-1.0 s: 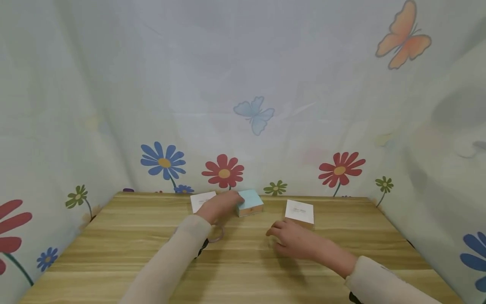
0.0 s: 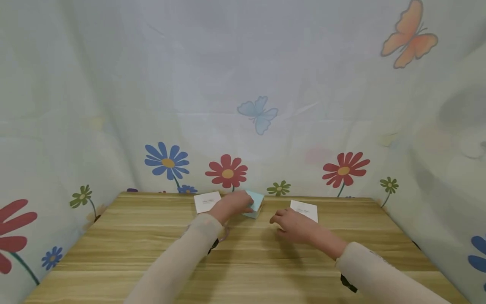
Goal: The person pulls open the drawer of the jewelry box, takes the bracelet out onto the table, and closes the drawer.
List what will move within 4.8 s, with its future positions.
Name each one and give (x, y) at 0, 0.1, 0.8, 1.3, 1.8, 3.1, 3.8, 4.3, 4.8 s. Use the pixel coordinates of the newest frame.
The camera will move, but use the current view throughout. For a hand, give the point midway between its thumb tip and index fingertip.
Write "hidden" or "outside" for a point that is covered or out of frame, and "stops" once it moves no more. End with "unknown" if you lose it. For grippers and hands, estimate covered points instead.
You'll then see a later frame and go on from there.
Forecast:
right hand: (269, 224) (269, 223) (265, 215) (265, 212) (266, 211) (255, 202) stops

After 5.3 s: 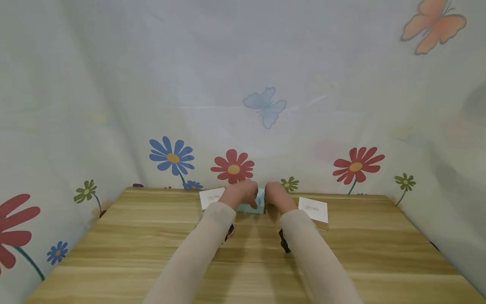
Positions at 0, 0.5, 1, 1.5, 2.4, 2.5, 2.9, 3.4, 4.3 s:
right hand: (264, 197) (264, 197) (265, 199) (269, 197) (281, 196) stops

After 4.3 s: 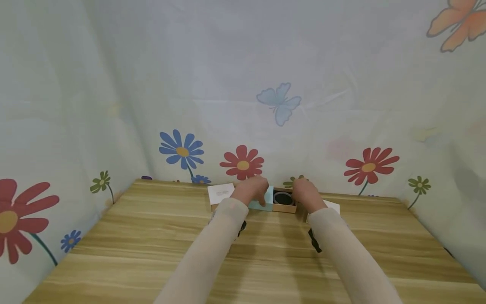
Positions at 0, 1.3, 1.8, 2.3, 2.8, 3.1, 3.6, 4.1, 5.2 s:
right hand: (290, 195) (273, 198) (271, 198) (270, 196) (271, 197) (272, 198) (272, 197) (277, 199) (275, 209)

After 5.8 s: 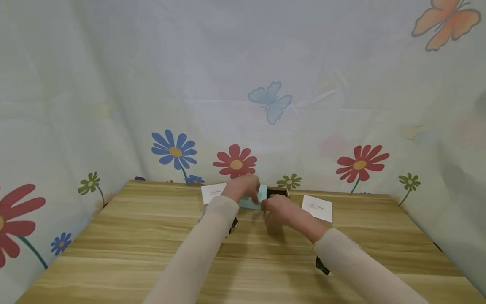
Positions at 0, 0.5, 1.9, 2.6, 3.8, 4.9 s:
pale purple bangle bracelet: (270, 216) (264, 220) (266, 224) stops
right hand: (261, 215) (256, 220) (254, 223) (255, 223) (288, 194) (287, 198)

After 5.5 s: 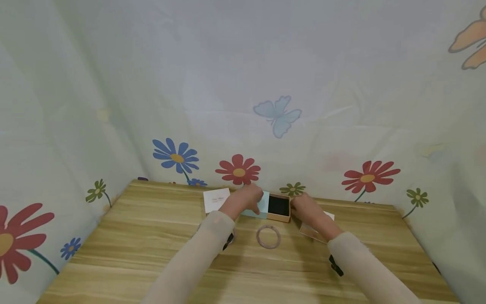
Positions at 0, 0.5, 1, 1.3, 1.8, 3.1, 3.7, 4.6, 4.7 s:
right hand: (287, 208) (286, 208) (285, 207) (284, 207) (282, 207) (281, 207) (281, 208) (277, 206) (275, 206)

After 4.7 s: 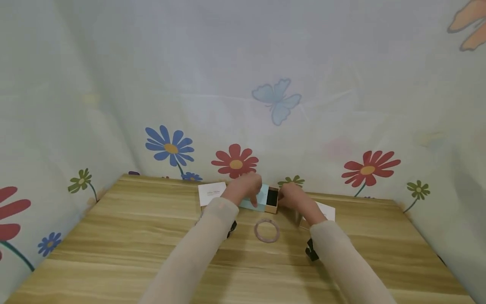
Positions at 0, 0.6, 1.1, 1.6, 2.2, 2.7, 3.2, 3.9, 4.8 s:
left hand: (252, 200) (251, 200) (254, 201) (259, 199) (255, 201) (252, 200) (254, 198) (259, 196) (301, 213)
right hand: (273, 201) (268, 195) (268, 199) (268, 202) (279, 209) (285, 214) (287, 216) (301, 217) (320, 223)

